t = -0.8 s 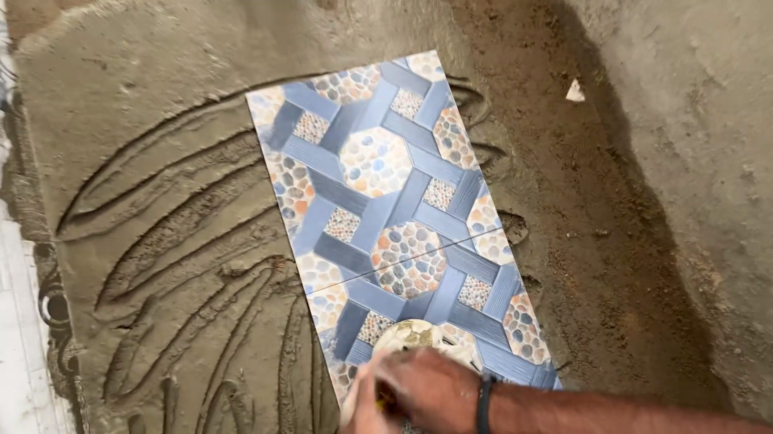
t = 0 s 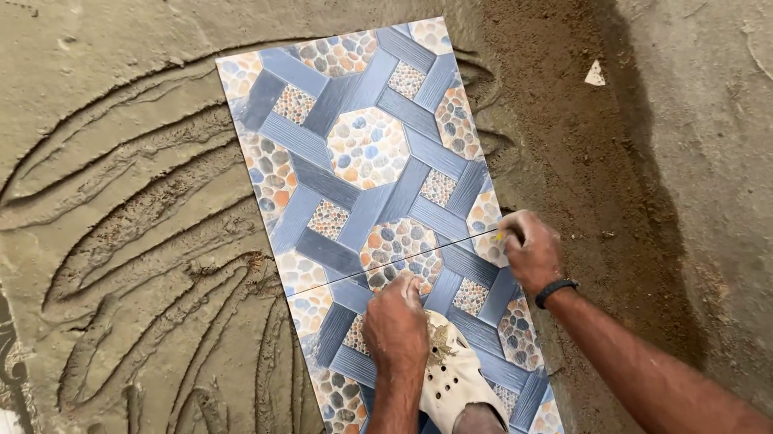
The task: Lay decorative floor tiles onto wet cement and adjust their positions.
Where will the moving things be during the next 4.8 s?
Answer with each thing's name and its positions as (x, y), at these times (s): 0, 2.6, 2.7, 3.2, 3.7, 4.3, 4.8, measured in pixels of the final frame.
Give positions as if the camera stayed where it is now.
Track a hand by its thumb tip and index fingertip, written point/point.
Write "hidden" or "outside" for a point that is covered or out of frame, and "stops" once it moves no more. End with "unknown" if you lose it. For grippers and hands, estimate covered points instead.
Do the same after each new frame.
small yellow-headed mallet: hidden (325, 236) (344, 102) (356, 30) (350, 53) (372, 79) (360, 95)
left hand: (414, 290)/(405, 281) (341, 308)/(359, 320) (337, 312)/(343, 310) (341, 338)/(319, 304) (321, 336)/(295, 315) (287, 324)/(287, 318) (291, 317)/(286, 310)
right hand: (507, 233)/(500, 232) (341, 225)/(338, 195) (336, 122)/(338, 96) (350, 27)/(345, 13) (353, 63)/(344, 44) (363, 95)/(354, 73) (357, 105)/(349, 95)

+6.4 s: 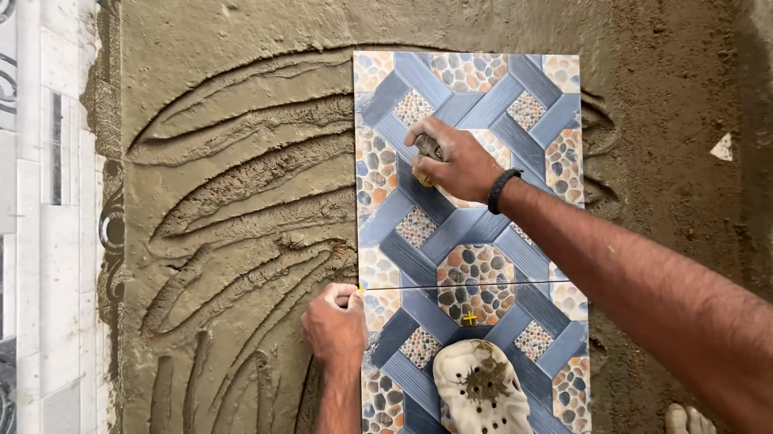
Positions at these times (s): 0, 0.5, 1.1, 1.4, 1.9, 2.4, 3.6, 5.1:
small yellow-headed mallet: (428, 159) (428, 159) (430, 159) (430, 160) (433, 158) (526, 133) (503, 67) (518, 6)
left hand: (357, 298)/(356, 295) (355, 299)/(355, 295) (351, 299)/(352, 296) (354, 296)/(354, 294) (354, 297)/(352, 290) (366, 289)/(363, 291) (376, 241)/(408, 200) (374, 248)/(407, 204)
right hand: (418, 164)/(411, 147) (420, 164)/(412, 146) (419, 158)/(418, 140) (419, 159)/(420, 141) (423, 158)/(422, 140) (536, 108)/(536, 95) (506, 39)/(507, 31) outside

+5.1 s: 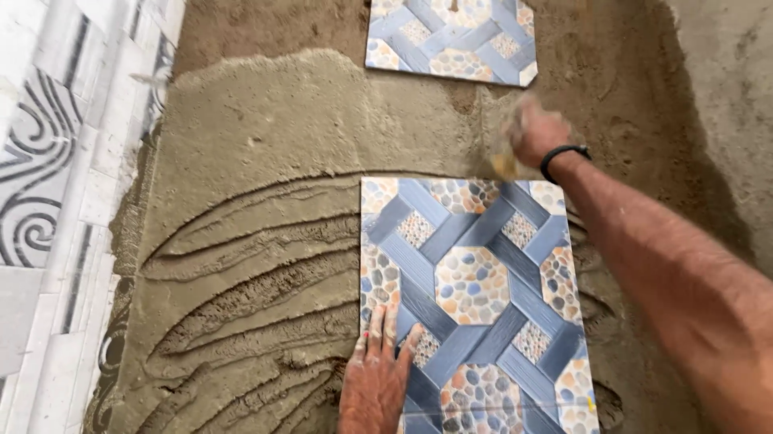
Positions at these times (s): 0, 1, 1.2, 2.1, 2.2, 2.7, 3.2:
small yellow-headed mallet: (510, 147) (521, 264) (555, 268) outside outside outside outside
left hand: (383, 371)/(416, 323) (379, 376)/(422, 327) (431, 391)/(430, 329) outside/(408, 415) outside/(406, 420) outside/(411, 419) outside/(415, 428)
right hand: (503, 125)/(519, 114) (528, 249)/(534, 219) (562, 256)/(569, 229) outside/(577, 433) outside (542, 420)/(543, 415) outside

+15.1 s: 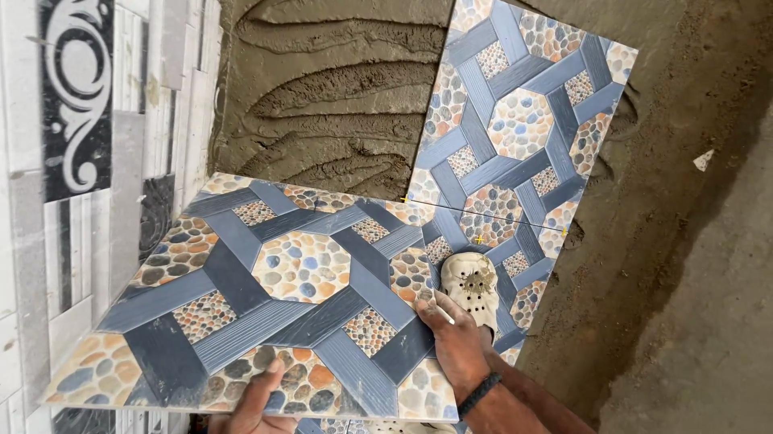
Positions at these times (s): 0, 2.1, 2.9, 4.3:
blue pebble-pattern tile: (275, 301) outside outside outside
left hand: (283, 393)/(283, 378) outside outside unknown
right hand: (423, 306)/(428, 297) outside outside outside/(387, 430)

